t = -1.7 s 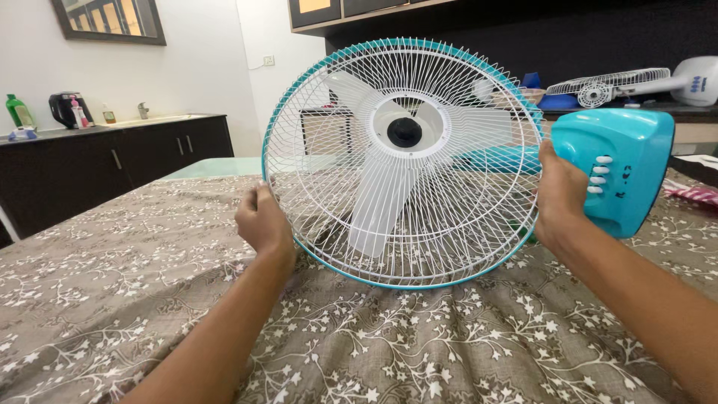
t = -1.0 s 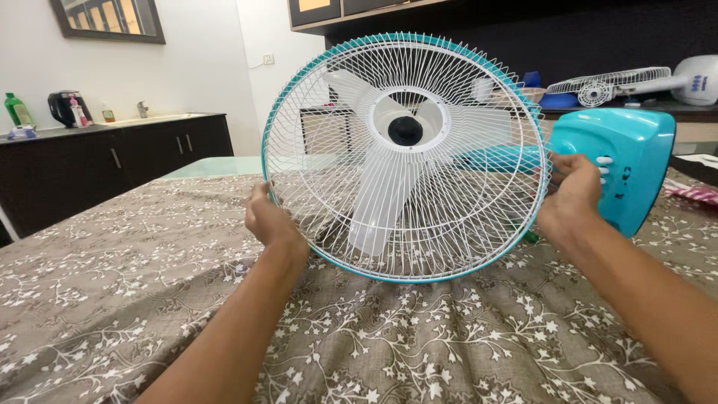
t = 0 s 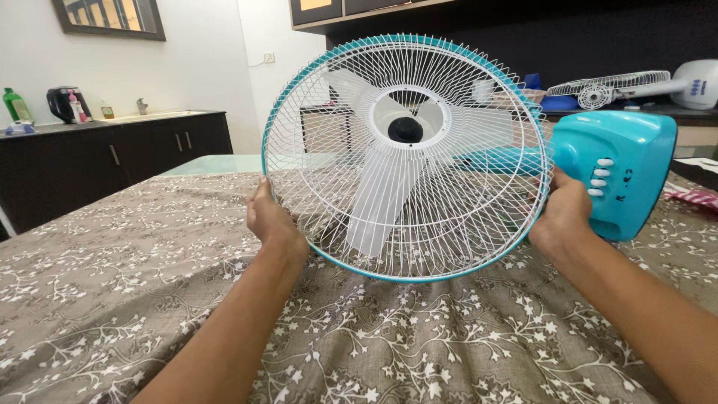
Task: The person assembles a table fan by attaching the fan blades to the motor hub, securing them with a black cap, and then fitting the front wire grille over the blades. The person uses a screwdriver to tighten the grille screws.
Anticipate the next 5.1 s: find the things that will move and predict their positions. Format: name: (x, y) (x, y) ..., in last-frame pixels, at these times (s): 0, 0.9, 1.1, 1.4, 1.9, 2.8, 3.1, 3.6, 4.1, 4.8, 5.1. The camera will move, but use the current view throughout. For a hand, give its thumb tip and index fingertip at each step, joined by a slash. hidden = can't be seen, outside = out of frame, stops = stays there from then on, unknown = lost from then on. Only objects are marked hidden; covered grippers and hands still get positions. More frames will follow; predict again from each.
left hand: (265, 181)/(268, 185) (264, 170)/(284, 180) stops
right hand: (556, 166)/(539, 163) (556, 176)/(541, 169) (556, 167)/(549, 170) (559, 161)/(547, 185) (544, 175)/(534, 177) (555, 175)/(540, 171) (557, 168)/(551, 168) (535, 84)/(526, 89) (528, 88)/(519, 101) (522, 87)/(515, 98) (522, 88)/(511, 99)

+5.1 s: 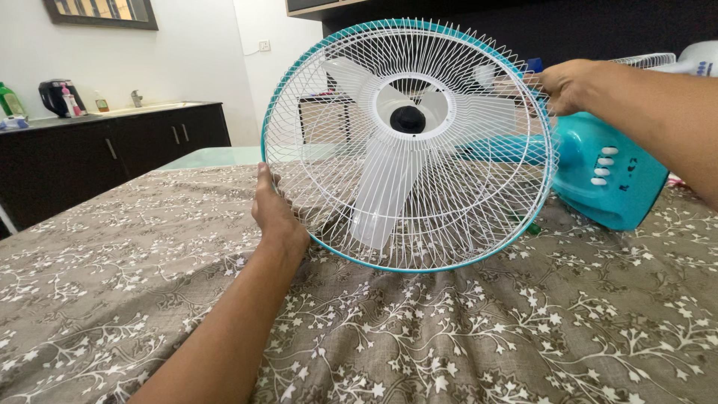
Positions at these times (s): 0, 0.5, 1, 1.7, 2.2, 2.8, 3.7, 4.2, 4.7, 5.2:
left hand: (262, 167)/(278, 175) (261, 165)/(280, 173) (264, 166)/(279, 175) (261, 166)/(281, 173) (261, 165)/(280, 175) (262, 169)/(275, 173) (265, 171)/(274, 173) (263, 171)/(271, 175) (262, 157)/(262, 156) (325, 154)/(303, 124)
right hand: (525, 76)/(513, 87) (528, 77)/(514, 85) (533, 80)/(524, 87) (546, 79)/(528, 86) (542, 134)/(543, 151) (540, 144)/(552, 158) (541, 144)/(536, 160) (542, 142)/(566, 147) (531, 137)/(568, 123) (478, 156)/(521, 110)

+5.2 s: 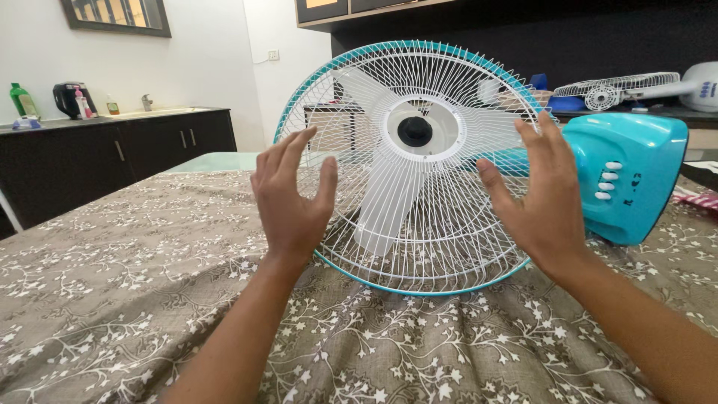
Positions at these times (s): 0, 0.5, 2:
left hand: (332, 162)/(310, 134) (389, 185)/(377, 135) (287, 119)/(325, 106)
right hand: (480, 168)/(522, 124) (430, 198)/(454, 143) (573, 90)/(511, 103)

